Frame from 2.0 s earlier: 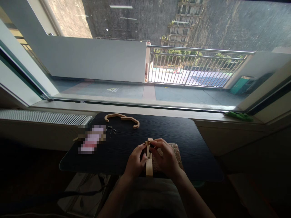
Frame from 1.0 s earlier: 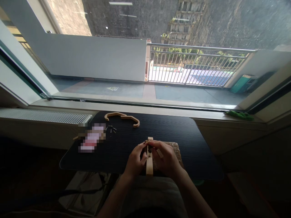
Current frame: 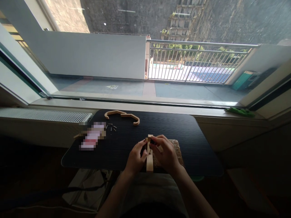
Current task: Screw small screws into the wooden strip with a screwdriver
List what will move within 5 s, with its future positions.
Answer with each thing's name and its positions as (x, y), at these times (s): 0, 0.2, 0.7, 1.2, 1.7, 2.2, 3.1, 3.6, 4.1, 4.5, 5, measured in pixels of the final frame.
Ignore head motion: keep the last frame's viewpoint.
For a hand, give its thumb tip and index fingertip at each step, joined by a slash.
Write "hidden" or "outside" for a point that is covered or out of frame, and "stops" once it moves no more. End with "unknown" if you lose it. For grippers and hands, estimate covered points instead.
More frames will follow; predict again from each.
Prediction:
left hand: (145, 150)/(148, 141) (145, 150)/(148, 141) (145, 150)/(148, 141) (145, 150)/(149, 141) (145, 150)/(148, 141) (145, 150)/(148, 141) (145, 150)/(148, 141) (145, 150)/(149, 141) (143, 154)/(148, 141) (145, 155)/(149, 143) (146, 157)/(150, 145)

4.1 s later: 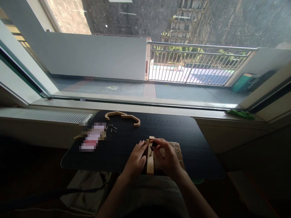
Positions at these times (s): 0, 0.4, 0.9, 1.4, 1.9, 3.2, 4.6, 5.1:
left hand: (144, 155)/(149, 143) (145, 157)/(149, 144) (146, 158)/(150, 147) (151, 165)/(151, 146) (154, 162)/(149, 144) (159, 165)/(150, 144) stops

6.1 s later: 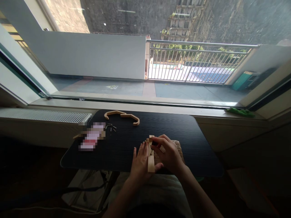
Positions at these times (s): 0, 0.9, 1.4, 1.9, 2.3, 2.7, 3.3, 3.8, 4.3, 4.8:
right hand: (153, 145)/(150, 139) (154, 144)/(151, 144) (153, 146)/(150, 143) (152, 147)/(151, 144) (150, 146)/(155, 145) (150, 145)/(156, 144) (151, 145)/(152, 146) (156, 146)/(150, 144) stops

